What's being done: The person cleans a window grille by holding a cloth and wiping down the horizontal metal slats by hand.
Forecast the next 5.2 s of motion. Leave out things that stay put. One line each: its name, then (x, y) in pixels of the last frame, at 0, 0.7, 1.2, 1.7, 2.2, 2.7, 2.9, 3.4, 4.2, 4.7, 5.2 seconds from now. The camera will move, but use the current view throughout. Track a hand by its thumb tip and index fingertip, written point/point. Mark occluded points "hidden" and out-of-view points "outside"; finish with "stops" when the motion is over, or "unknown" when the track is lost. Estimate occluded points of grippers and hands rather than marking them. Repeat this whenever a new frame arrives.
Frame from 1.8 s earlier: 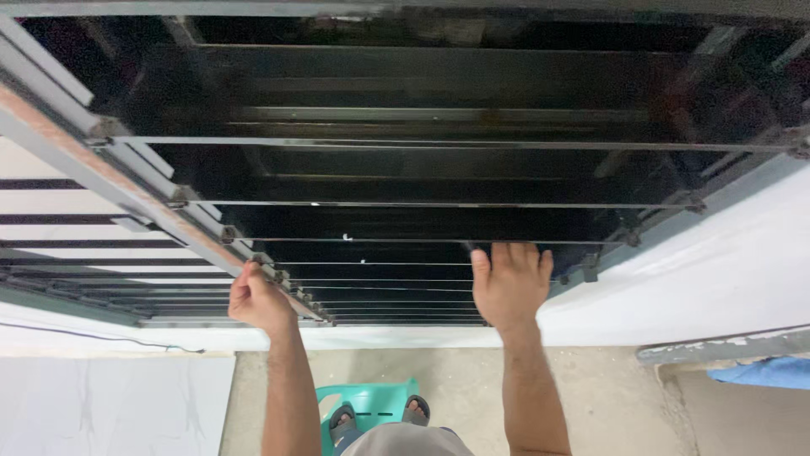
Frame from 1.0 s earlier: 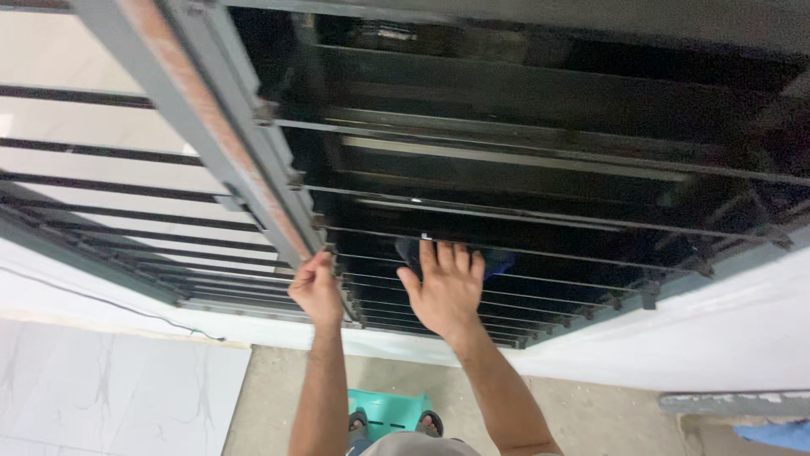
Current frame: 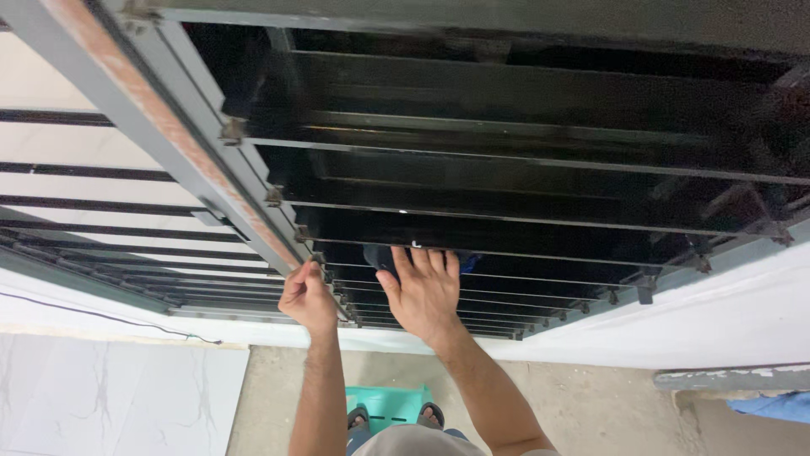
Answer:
dark navy and blue cleaning cloth: (421, 260) (602, 283) (549, 274) (396, 258) (360, 258) (362, 256) (371, 254) (450, 258) (609, 274) (502, 265) (389, 258)
left hand: (314, 266)/(313, 264) (300, 272)/(301, 269) (301, 272)/(303, 272) (321, 269)/(323, 273) (326, 271)/(325, 271) (324, 270)/(324, 268) (332, 276)/(313, 260) (330, 271)/(315, 258) (307, 271)/(307, 263) (317, 267)/(315, 262) (324, 268)/(321, 262)
right hand: (379, 273)/(396, 242) (551, 270)/(563, 255) (501, 269)/(518, 246) (352, 280)/(371, 243) (304, 274)/(326, 238) (310, 260)/(335, 236) (322, 262)/(342, 232) (409, 260)/(427, 243) (568, 254)/(570, 246) (450, 262)/(468, 236) (335, 274)/(359, 236)

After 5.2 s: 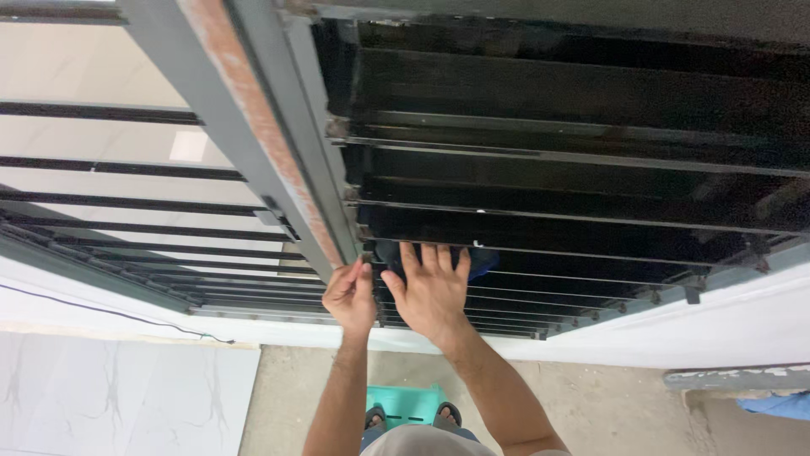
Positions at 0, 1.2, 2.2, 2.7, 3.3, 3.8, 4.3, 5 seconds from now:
dark navy and blue cleaning cloth: (438, 257) (491, 262) (632, 278) (481, 261) (411, 256) (419, 261) (532, 270) (658, 283)
right hand: (385, 272)/(407, 235) (449, 266)/(464, 240) (578, 270)/(595, 253) (431, 285)/(449, 246) (358, 272)/(378, 238) (373, 278)/(393, 240) (491, 274)/(511, 247) (604, 271)/(621, 265)

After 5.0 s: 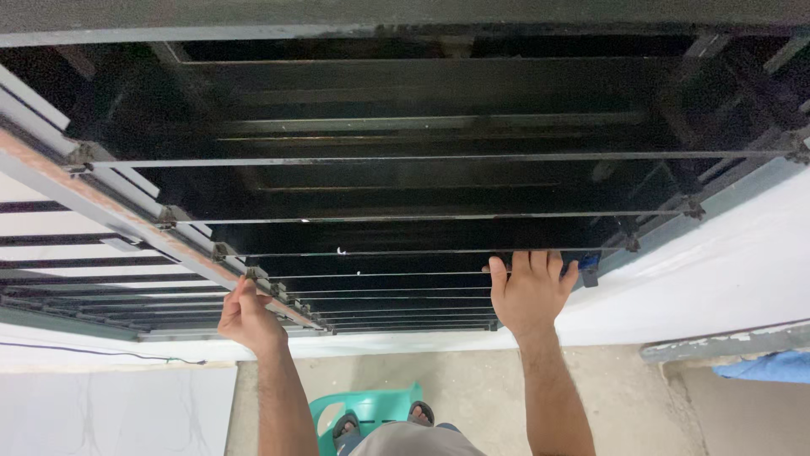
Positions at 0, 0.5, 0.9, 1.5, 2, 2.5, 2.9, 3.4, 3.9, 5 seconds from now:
dark navy and blue cleaning cloth: (547, 266) (539, 267) (384, 269) (299, 272) (414, 270) (538, 272) (456, 266) (286, 266) (268, 270) (536, 269)
left hand: (248, 284)/(249, 278) (251, 284)/(252, 276) (254, 287)/(255, 281) (268, 287)/(266, 281) (264, 283)/(263, 276) (245, 285)/(246, 279) (250, 281)/(252, 276) (267, 284)/(265, 279) (267, 285)/(260, 280) (255, 284)/(254, 277)
right hand: (493, 259)/(517, 250) (487, 251)/(510, 243) (336, 291)/(365, 251) (248, 307)/(263, 253) (373, 290)/(388, 256) (494, 270)/(512, 250) (409, 274)/(433, 241) (231, 291)/(248, 246) (218, 284)/(245, 253) (489, 274)/(510, 251)

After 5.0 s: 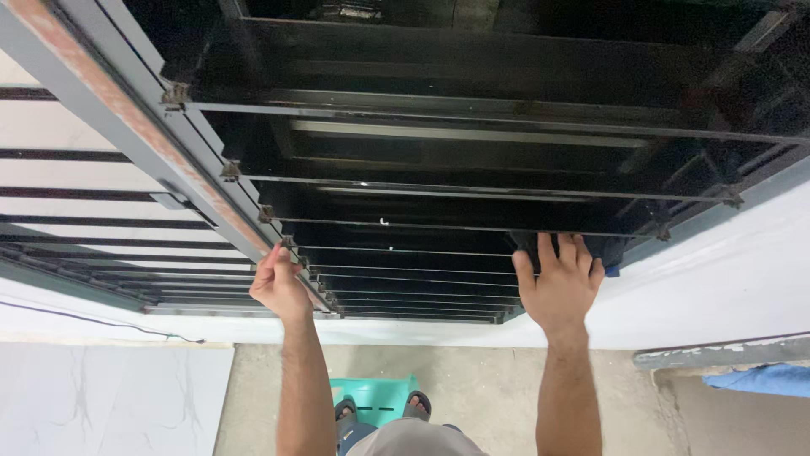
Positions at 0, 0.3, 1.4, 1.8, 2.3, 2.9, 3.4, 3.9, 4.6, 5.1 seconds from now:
dark navy and blue cleaning cloth: (566, 252) (556, 256) (341, 210) (331, 220) (428, 228) (597, 244) (414, 226) (330, 222) (461, 232) (601, 246)
left hand: (284, 251)/(283, 245) (314, 267)/(296, 258) (304, 254)/(304, 247) (277, 229)/(282, 217) (279, 227)/(281, 218) (264, 226)/(274, 225) (281, 224)/(280, 216) (276, 222)/(278, 214) (270, 223)/(269, 213) (262, 222)/(284, 232)
right hand: (519, 254)/(540, 234) (529, 282)/(532, 252) (280, 217)/(306, 172) (266, 260)/(295, 204) (363, 234)/(389, 202) (527, 222)/(547, 215) (354, 241)/(378, 195) (264, 243)/(288, 193) (408, 235)/(423, 200) (541, 224)/(554, 216)

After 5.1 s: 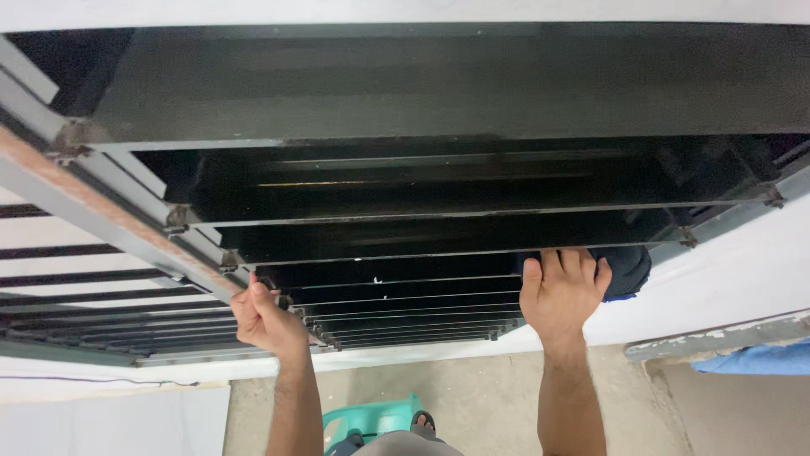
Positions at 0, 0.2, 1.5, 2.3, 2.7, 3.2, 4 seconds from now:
dark navy and blue cleaning cloth: (589, 272) (566, 271) (461, 272) (498, 265) (333, 271) (344, 272) (586, 264)
left hand: (256, 285)/(278, 291) (258, 287)/(278, 290) (263, 282)/(278, 285) (258, 283)/(273, 282) (269, 278)/(267, 265) (268, 278)/(264, 266) (246, 284)/(265, 282)
right hand: (530, 257)/(541, 246) (496, 261)/(512, 243) (406, 285)/(419, 243) (444, 271)/(456, 236) (272, 308)/(288, 249) (290, 305)/(301, 256) (530, 256)/(539, 235)

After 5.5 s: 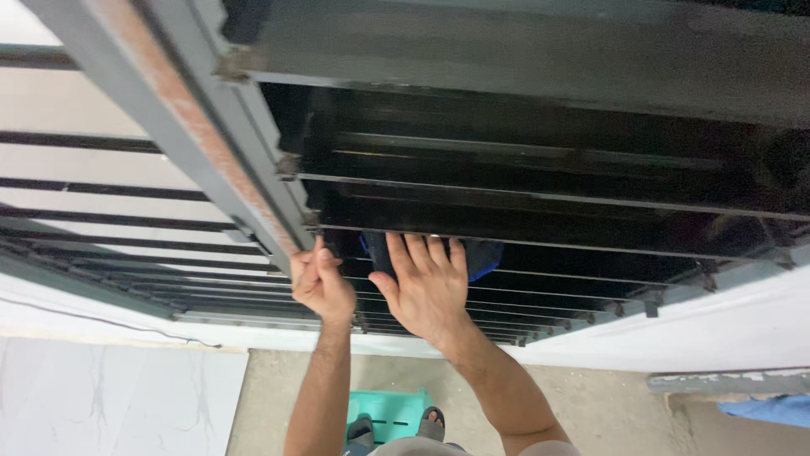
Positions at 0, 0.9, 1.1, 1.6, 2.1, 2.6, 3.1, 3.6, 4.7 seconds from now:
dark navy and blue cleaning cloth: (432, 256) (683, 285) (672, 286) (567, 331) (471, 411) (448, 398) (444, 400) (381, 326) (474, 326)
left hand: (324, 249)/(320, 236) (310, 250)/(325, 249) (313, 250)/(318, 238) (316, 272)/(314, 263) (438, 455)/(433, 416) (428, 411)/(432, 401) (427, 403)/(424, 399) (361, 328)/(357, 322) (341, 312)/(331, 302)
right hand: (370, 274)/(393, 225) (622, 268)/(637, 248) (611, 273)/(631, 257) (587, 344)/(572, 344) (505, 406)/(487, 388) (479, 406)/(467, 396) (463, 395)/(479, 360) (403, 322)/(422, 313) (446, 320)/(467, 300)

